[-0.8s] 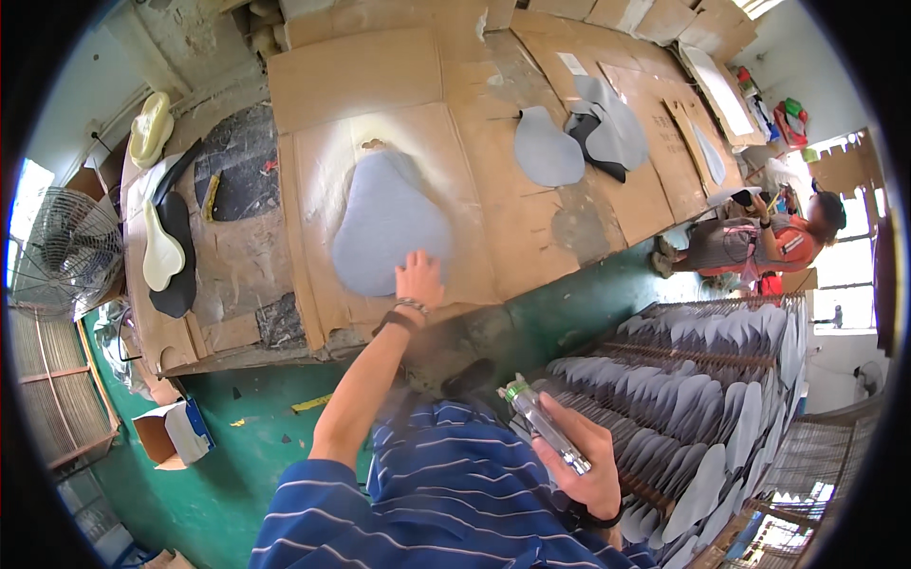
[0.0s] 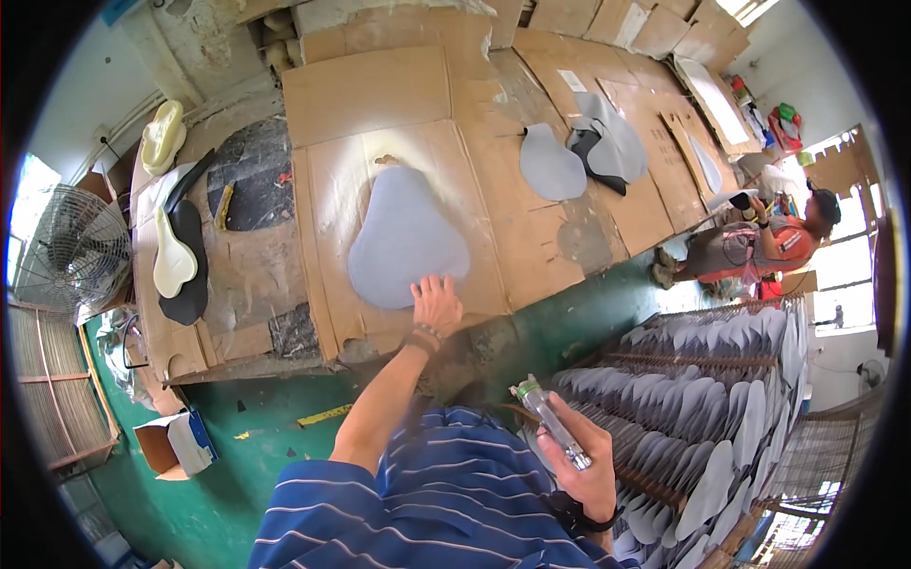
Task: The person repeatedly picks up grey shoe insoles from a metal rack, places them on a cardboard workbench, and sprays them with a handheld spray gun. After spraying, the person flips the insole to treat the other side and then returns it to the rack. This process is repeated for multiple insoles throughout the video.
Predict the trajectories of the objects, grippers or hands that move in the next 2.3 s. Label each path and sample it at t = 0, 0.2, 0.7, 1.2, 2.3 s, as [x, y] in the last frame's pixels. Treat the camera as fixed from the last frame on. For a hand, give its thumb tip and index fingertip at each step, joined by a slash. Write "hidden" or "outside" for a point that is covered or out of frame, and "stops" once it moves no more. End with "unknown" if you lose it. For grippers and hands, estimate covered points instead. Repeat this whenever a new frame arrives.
metal spray gun: [549, 421] [550, 423] [544, 415] [533, 414] [529, 407]
left hand: [454, 299]/[447, 277] [448, 295]/[444, 270] [416, 264]/[407, 245] [384, 223]/[370, 208] [394, 227]/[366, 198]
right hand: [543, 438]/[555, 397] [545, 440]/[555, 400] [538, 432]/[550, 391] [526, 432]/[539, 391] [523, 426]/[535, 387]

